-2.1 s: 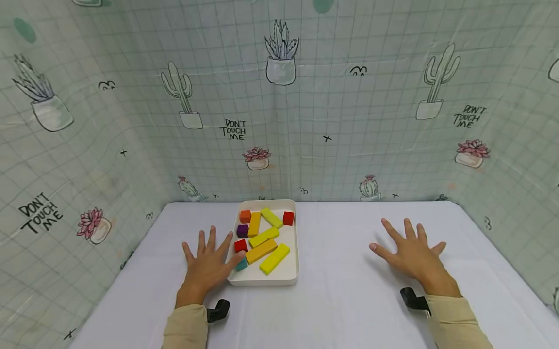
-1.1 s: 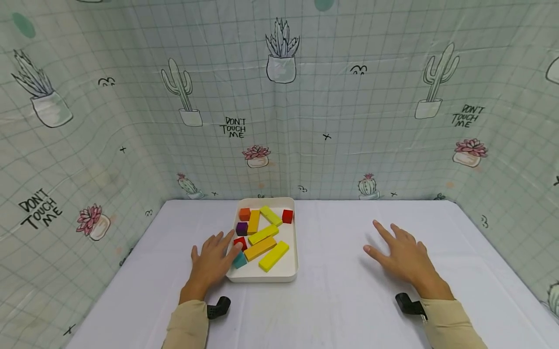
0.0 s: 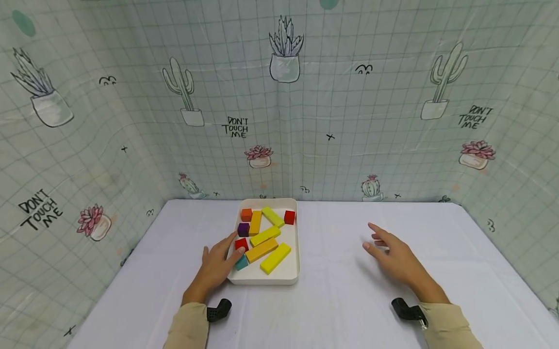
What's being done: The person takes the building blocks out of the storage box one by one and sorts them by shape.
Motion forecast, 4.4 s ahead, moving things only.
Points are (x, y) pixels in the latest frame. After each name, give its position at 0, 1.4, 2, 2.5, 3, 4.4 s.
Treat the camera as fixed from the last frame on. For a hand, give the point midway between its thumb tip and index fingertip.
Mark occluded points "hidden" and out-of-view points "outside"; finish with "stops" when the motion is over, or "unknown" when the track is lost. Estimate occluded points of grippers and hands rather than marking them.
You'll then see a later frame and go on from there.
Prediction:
right hand: (366, 232) (291, 227) (281, 234) (278, 242) (275, 248) (281, 257)

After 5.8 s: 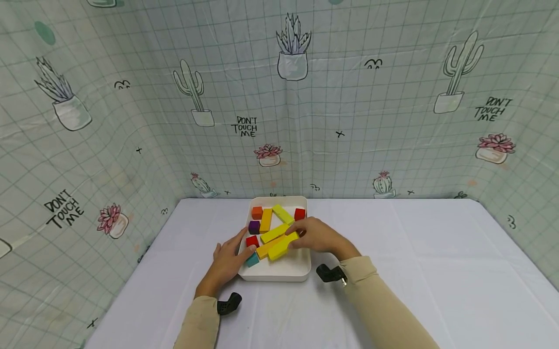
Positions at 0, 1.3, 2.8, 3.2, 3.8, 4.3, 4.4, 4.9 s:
long yellow block: (284, 245) (314, 224) (337, 226) (335, 229) (327, 228) stops
right hand: (289, 239) (322, 213) (344, 211) (341, 214) (334, 215) stops

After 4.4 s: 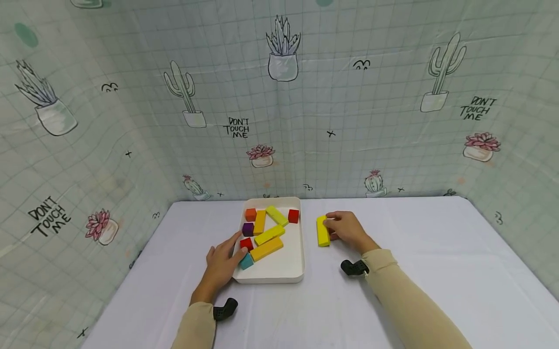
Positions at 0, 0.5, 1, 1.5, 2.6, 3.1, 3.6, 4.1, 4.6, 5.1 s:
right hand: (327, 217) (326, 218) (327, 220) (329, 218) (289, 215) (278, 221) (280, 227) (281, 234) (277, 238) (274, 240)

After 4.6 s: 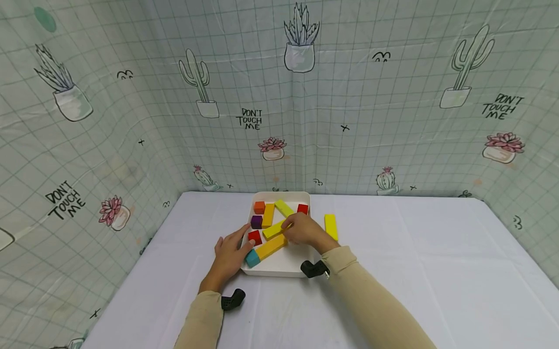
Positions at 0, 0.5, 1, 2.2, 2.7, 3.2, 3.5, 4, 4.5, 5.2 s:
long orange-yellow block: (272, 246) (269, 251) (267, 249) (264, 246) (272, 237) (279, 228) (286, 224) (291, 220) (298, 221) (307, 221)
right hand: (286, 232) (283, 235) (279, 231) (270, 233) (278, 222) (286, 215) (294, 211) (299, 207) (306, 207) (316, 206)

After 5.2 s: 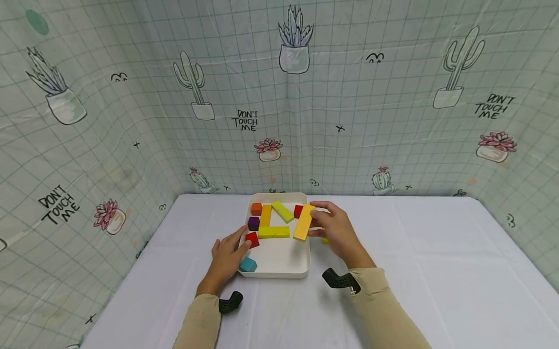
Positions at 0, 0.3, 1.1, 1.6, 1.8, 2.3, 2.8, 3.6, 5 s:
long orange-yellow block: (304, 222) (308, 222) (320, 220) (327, 223) (329, 224) (337, 225) stops
right hand: (313, 207) (317, 207) (326, 208) (334, 211) (336, 211) (343, 213) (344, 213) (342, 216) (342, 220)

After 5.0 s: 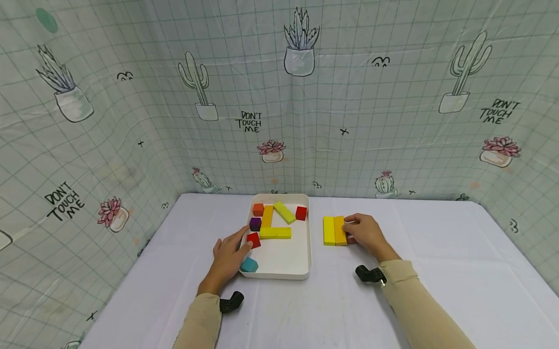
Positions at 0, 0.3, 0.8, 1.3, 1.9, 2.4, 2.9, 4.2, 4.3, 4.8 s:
right hand: (344, 222) (344, 223) (346, 221) (341, 210) (311, 209) (298, 210) (288, 210) (279, 231) stops

